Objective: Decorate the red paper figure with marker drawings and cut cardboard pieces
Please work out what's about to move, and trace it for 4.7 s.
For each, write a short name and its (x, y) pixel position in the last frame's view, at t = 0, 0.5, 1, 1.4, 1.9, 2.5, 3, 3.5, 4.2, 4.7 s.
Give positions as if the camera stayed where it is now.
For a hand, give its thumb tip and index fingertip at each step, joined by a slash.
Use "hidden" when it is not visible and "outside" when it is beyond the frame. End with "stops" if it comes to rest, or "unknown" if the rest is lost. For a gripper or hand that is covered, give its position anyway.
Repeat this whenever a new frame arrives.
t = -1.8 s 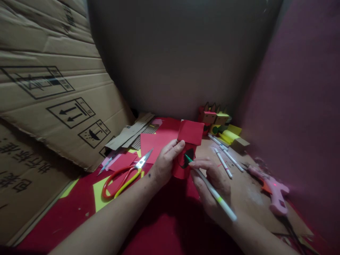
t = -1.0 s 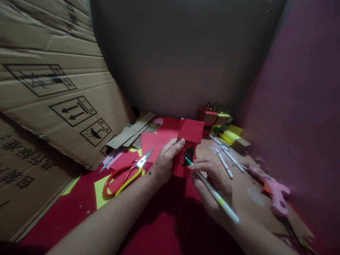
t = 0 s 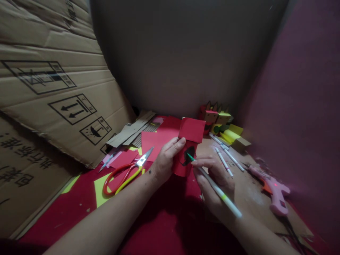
white marker with green tip: (214, 185) (214, 187) (216, 192) (216, 190) (214, 192) (221, 188) (220, 184) stops
right hand: (198, 172)/(193, 167) (197, 174)/(192, 170) (197, 175)/(192, 177) (198, 175)/(192, 174) (196, 177)/(191, 176) (196, 176)/(195, 171) stops

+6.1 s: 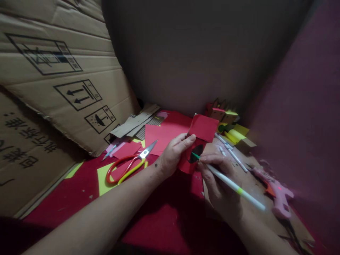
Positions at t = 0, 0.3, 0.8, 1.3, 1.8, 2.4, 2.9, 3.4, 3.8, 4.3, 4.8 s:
red paper figure with cardboard box head: (199, 142) (199, 141) (200, 142) (199, 141) (199, 141) (198, 141) (199, 141) (199, 141) (199, 142) (194, 137) (197, 138)
white marker with green tip: (228, 181) (228, 183) (229, 181) (231, 182) (231, 182) (232, 183) (226, 183) (227, 183) (222, 184) (226, 171) (213, 161)
left hand: (198, 134)/(199, 143) (196, 134)/(196, 145) (197, 134)/(199, 143) (196, 133)/(198, 143) (196, 134)/(197, 143) (195, 133)/(198, 143) (196, 133)/(197, 144) (195, 133)/(199, 143) (194, 133)/(195, 144) (190, 128)/(195, 134) (191, 131)/(199, 130)
right hand: (202, 165)/(202, 164) (200, 169)/(199, 168) (202, 165)/(202, 164) (202, 169)/(201, 169) (203, 170)/(203, 169) (203, 170)/(203, 169) (199, 170)/(198, 168) (200, 170)/(199, 170) (197, 170)/(195, 167) (208, 155)/(213, 144) (193, 157)/(205, 140)

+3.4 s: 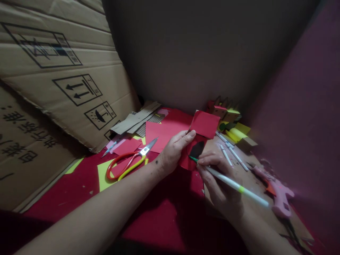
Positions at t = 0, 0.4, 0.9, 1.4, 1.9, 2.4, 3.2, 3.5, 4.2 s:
red paper figure with cardboard box head: (200, 139) (200, 139) (196, 134) (198, 135) (203, 136) (199, 135) (198, 133) (194, 135) (196, 141)
white marker with green tip: (229, 181) (223, 182) (228, 169) (214, 159) (225, 151) (224, 150) (226, 151) (217, 156) (268, 154)
left hand: (196, 130)/(200, 140) (195, 130)/(196, 141) (192, 125)/(197, 131) (193, 128)/(201, 127) (194, 137)/(196, 135) (198, 138)/(198, 137) (197, 133)/(196, 135) (189, 129)/(192, 134) (195, 134)/(193, 136)
right hand: (201, 168)/(200, 167) (198, 167)/(196, 165) (210, 153)/(215, 142) (194, 155)/(207, 137) (208, 151)/(212, 135) (210, 151)/(211, 136) (209, 150)/(214, 135) (199, 156)/(207, 137) (243, 137)/(247, 127)

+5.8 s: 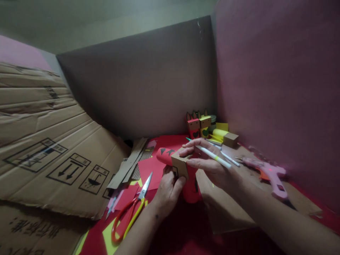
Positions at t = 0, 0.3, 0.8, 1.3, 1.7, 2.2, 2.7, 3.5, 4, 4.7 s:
red paper figure with cardboard box head: (186, 175) (186, 173) (179, 168) (179, 166) (179, 166) (179, 166) (180, 167) (181, 167) stops
white marker with green tip: (209, 154) (214, 152) (223, 188) (219, 189) (218, 194) stops
left hand: (183, 175)/(187, 172) (180, 171)/(185, 170) (170, 164)/(181, 164) (167, 163)/(181, 170) (168, 164)/(182, 166) (168, 163)/(180, 169) unknown
right hand: (189, 162)/(189, 149) (195, 152)/(193, 144) (198, 174)/(198, 174) (199, 178)/(196, 178) (198, 180)/(195, 182) (199, 179)/(196, 181) (199, 180)/(195, 180) (198, 180)/(196, 180) (198, 182)/(195, 182) (199, 182)/(195, 183)

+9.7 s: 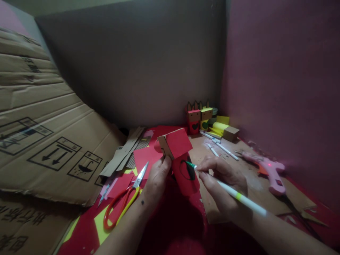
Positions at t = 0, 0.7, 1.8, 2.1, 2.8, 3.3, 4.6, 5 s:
right hand: (203, 172)/(199, 175) (203, 171)/(200, 175) (202, 173)/(201, 177) (204, 171)/(201, 176) (202, 173)/(200, 176) (200, 177)/(197, 178) stops

